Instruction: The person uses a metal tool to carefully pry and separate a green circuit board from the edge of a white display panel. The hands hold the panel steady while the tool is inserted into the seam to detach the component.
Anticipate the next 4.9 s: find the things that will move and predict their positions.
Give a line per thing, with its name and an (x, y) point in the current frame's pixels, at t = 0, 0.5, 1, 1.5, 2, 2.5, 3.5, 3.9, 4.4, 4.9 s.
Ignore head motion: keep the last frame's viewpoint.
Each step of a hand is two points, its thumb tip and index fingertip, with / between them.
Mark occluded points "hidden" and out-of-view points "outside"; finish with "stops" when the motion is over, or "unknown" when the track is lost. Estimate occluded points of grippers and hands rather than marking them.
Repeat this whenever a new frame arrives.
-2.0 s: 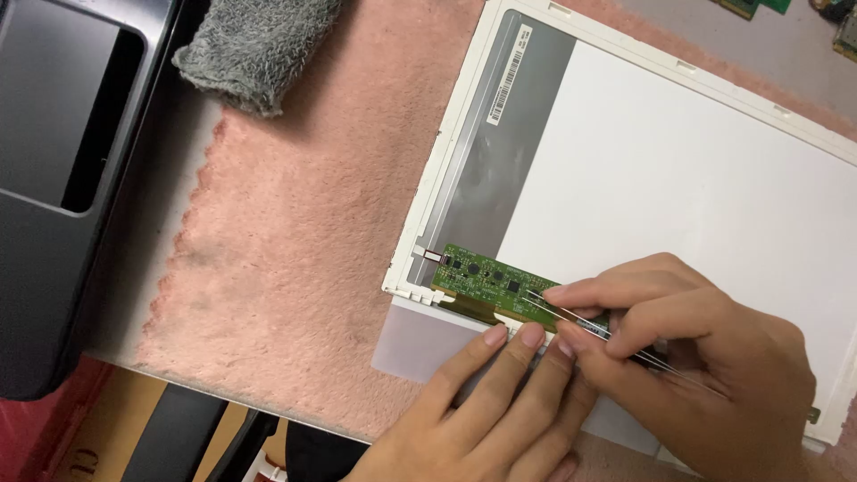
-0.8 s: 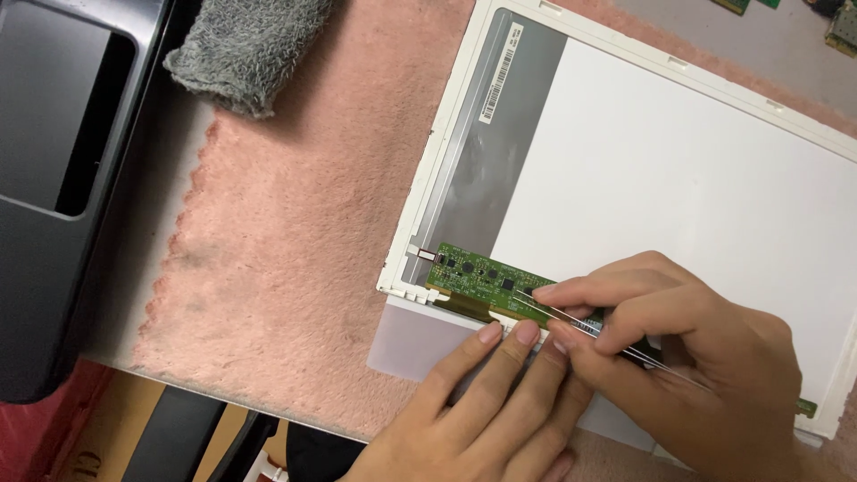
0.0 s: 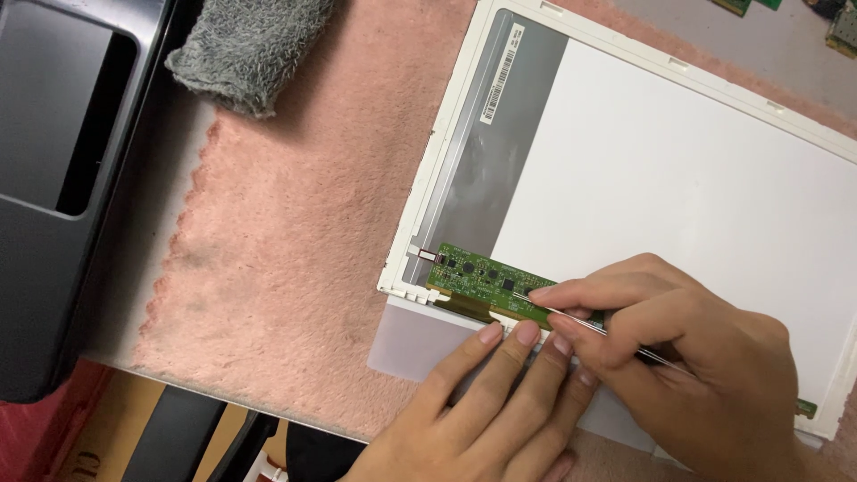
left hand: (569, 442)/(593, 367) (587, 470)/(589, 369) (583, 442)/(597, 368) (592, 461)/(598, 366) stops
right hand: (570, 325)/(605, 358) (570, 324)/(620, 346) (575, 327)/(623, 353) (579, 321)/(635, 369) (574, 327)/(627, 368) (582, 321)/(624, 364) stops

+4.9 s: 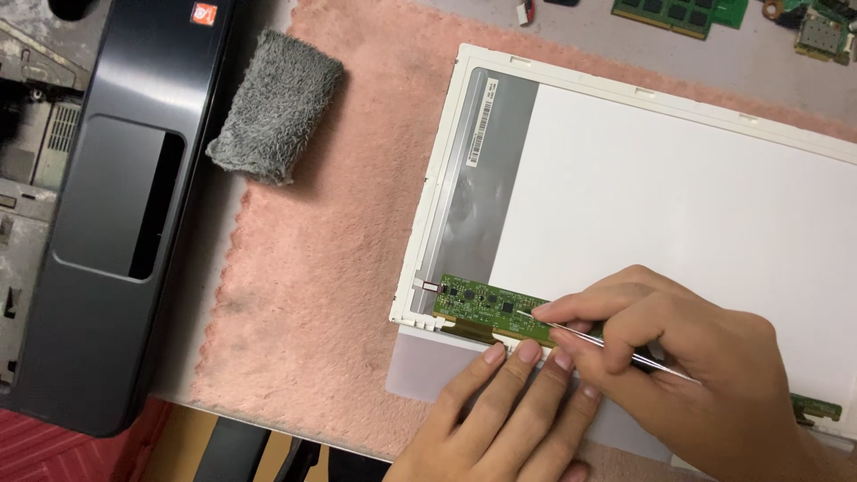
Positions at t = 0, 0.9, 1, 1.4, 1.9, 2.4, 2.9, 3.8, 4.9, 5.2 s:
metal tweezers: (609, 347) (620, 332) (620, 331) (619, 335) (616, 335) (614, 337) (613, 336) (611, 337) stops
right hand: (570, 337)/(617, 372) (569, 332)/(611, 348) (571, 324)/(618, 351) (568, 331)/(619, 346) (566, 328)/(616, 349) (566, 334)/(620, 353) (565, 330)/(615, 358) stops

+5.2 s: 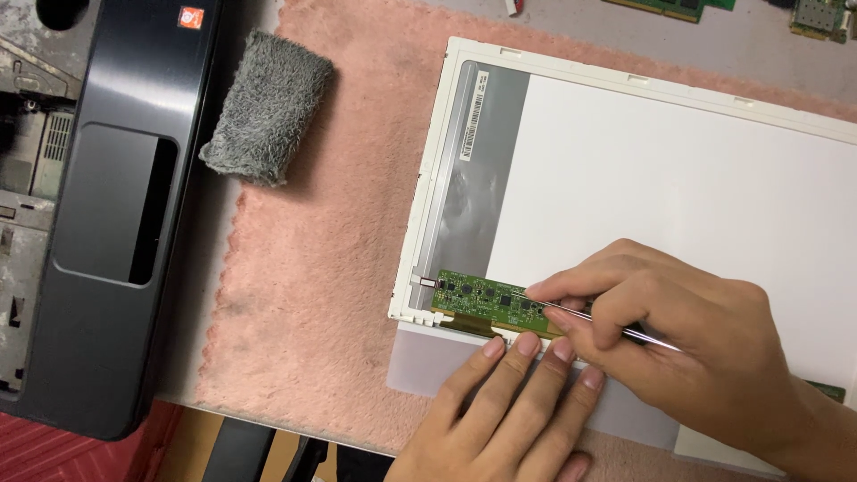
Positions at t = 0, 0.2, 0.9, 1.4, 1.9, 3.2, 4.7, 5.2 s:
left hand: (594, 471)/(594, 372) (593, 472)/(594, 370) (593, 469)/(594, 373) (593, 471)/(593, 374) (592, 470)/(594, 371) (576, 455)/(588, 372) (572, 450)/(591, 370) (569, 444)/(591, 370)
right hand: (563, 313)/(612, 348) (565, 317)/(605, 350) (563, 320)/(601, 346) (561, 319)/(599, 346) (560, 317)/(602, 344) (547, 318)/(587, 317) (542, 311)/(584, 329) (545, 307)/(580, 338)

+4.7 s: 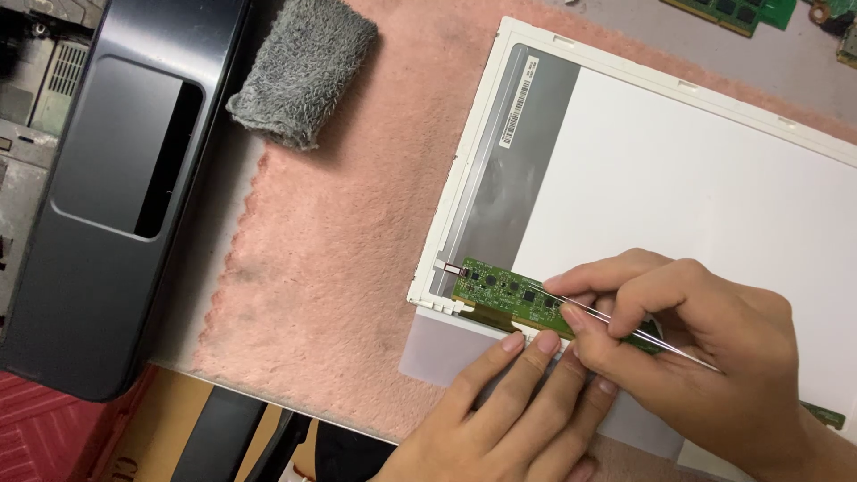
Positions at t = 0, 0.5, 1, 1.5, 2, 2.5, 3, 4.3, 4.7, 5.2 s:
left hand: (594, 453)/(615, 375) (589, 447)/(614, 375) (593, 447)/(613, 374) (596, 463)/(612, 378) (605, 467)/(610, 378) (603, 467)/(611, 378) (608, 470)/(613, 379) (607, 466)/(616, 378) (606, 467)/(613, 380) (605, 473)/(613, 377)
right hand: (571, 311)/(617, 332) (575, 306)/(611, 341) (569, 312)/(610, 332) (571, 311)/(605, 339) (569, 313)/(608, 340) (570, 310)/(606, 342) (571, 316)/(611, 347) (569, 316)/(611, 347) (578, 307)/(616, 351) (573, 322)/(612, 343)

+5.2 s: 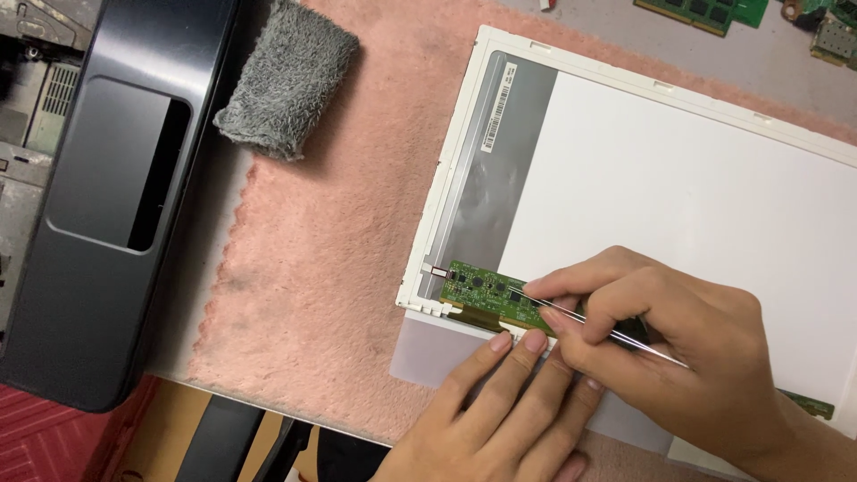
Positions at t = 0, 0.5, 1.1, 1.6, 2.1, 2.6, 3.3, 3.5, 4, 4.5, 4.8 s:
left hand: (590, 467)/(599, 373) (589, 460)/(598, 376) (587, 465)/(598, 374) (590, 464)/(598, 373) (590, 468)/(599, 377) (589, 463)/(598, 374) (588, 460)/(598, 376) (588, 465)/(595, 379) (576, 440)/(593, 367) (547, 419)/(553, 364) (466, 320)/(462, 306)

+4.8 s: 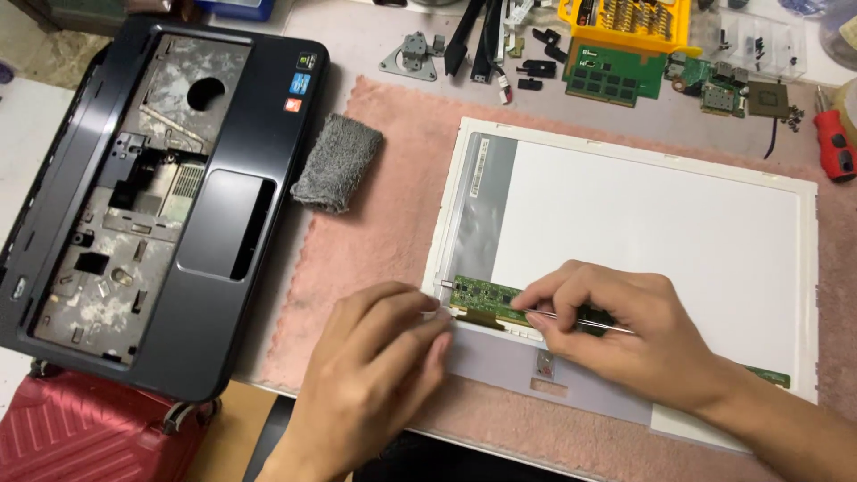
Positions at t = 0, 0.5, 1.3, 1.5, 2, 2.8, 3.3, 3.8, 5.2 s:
metal tweezers: (572, 320) (589, 333) (606, 331) (604, 331) (605, 335) (607, 327) (605, 330) (604, 331) (594, 327)
left hand: (449, 337)/(444, 325) (471, 355)/(449, 272) (480, 345)/(462, 255) (476, 344)/(465, 274) (478, 342)/(469, 281) stops
right hand: (536, 325)/(564, 333) (541, 330)/(575, 344) (560, 326)/(588, 344) (561, 328)/(583, 343) (556, 334)/(592, 346) (565, 328)/(600, 343) (560, 328)/(595, 343) (559, 330)/(597, 343) (552, 325)/(590, 348)

